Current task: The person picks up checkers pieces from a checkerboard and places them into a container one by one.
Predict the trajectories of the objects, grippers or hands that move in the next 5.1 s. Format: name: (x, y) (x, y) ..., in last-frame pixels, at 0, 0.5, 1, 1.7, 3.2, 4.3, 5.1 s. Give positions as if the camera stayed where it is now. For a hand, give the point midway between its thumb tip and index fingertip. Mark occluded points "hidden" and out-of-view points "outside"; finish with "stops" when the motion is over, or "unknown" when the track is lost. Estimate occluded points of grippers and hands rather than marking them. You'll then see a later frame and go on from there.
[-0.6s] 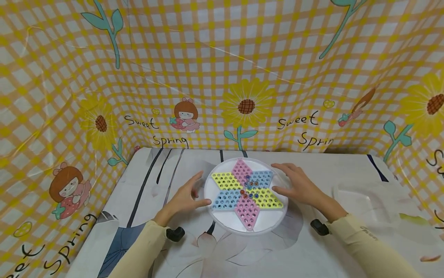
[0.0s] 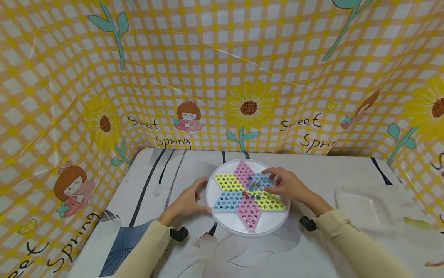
clear glass marble: (257, 185) (257, 185) (258, 186) (258, 186) (267, 176) (327, 182) (352, 191)
right hand: (274, 181) (270, 186) (270, 186) (269, 185) (278, 176) (336, 182) (360, 191)

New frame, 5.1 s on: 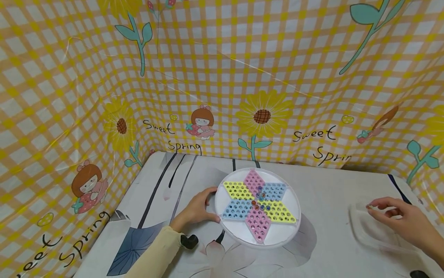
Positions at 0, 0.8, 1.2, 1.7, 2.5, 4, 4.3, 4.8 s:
right hand: (377, 208) (372, 208) (370, 205) (371, 205) (358, 186) (305, 175) (300, 175) (287, 176)

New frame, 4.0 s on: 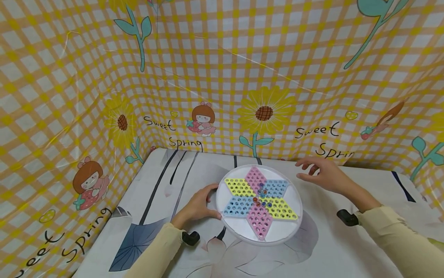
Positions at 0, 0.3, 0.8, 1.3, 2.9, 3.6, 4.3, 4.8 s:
light blue glass marble: (261, 185) (261, 185) (261, 185) (261, 185) (262, 186) (265, 181) (270, 171) (282, 173)
right hand: (308, 172) (302, 173) (288, 174) (277, 176) (272, 185) (275, 182) (281, 172) (292, 175)

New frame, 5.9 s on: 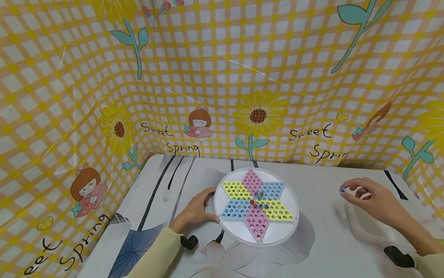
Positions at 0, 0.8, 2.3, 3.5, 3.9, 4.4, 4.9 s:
light blue glass marble: (342, 190) (361, 201) hidden (372, 237) stops
right hand: (352, 191) (368, 202) (366, 204) (357, 193) (348, 188) (340, 186) (324, 184)

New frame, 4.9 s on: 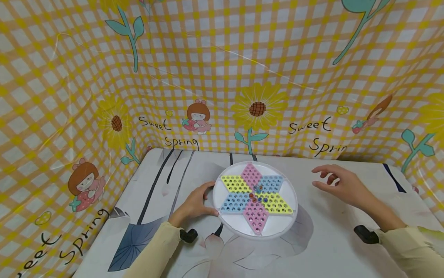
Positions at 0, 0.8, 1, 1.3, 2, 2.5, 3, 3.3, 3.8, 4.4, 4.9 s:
dark blue glass marble: (265, 200) (265, 200) (265, 200) (265, 200) (265, 200) (265, 200) (265, 199) (265, 199) (265, 198) (265, 189) (266, 184)
right hand: (323, 178) (295, 178) (291, 180) (286, 183) (274, 195) (275, 198) (276, 199) (276, 199) (276, 198) (276, 189) (277, 184)

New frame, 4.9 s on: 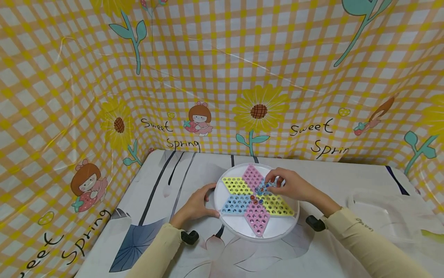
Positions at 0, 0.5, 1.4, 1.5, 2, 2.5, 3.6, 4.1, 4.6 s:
dark blue glass marble: (267, 185) (273, 184) (321, 187) (327, 188) (349, 191) (361, 196) (360, 206) (360, 207) hidden
right hand: (278, 186) (284, 185) (331, 189) (337, 189) (358, 192) (368, 196) (368, 207) (366, 206) (365, 201)

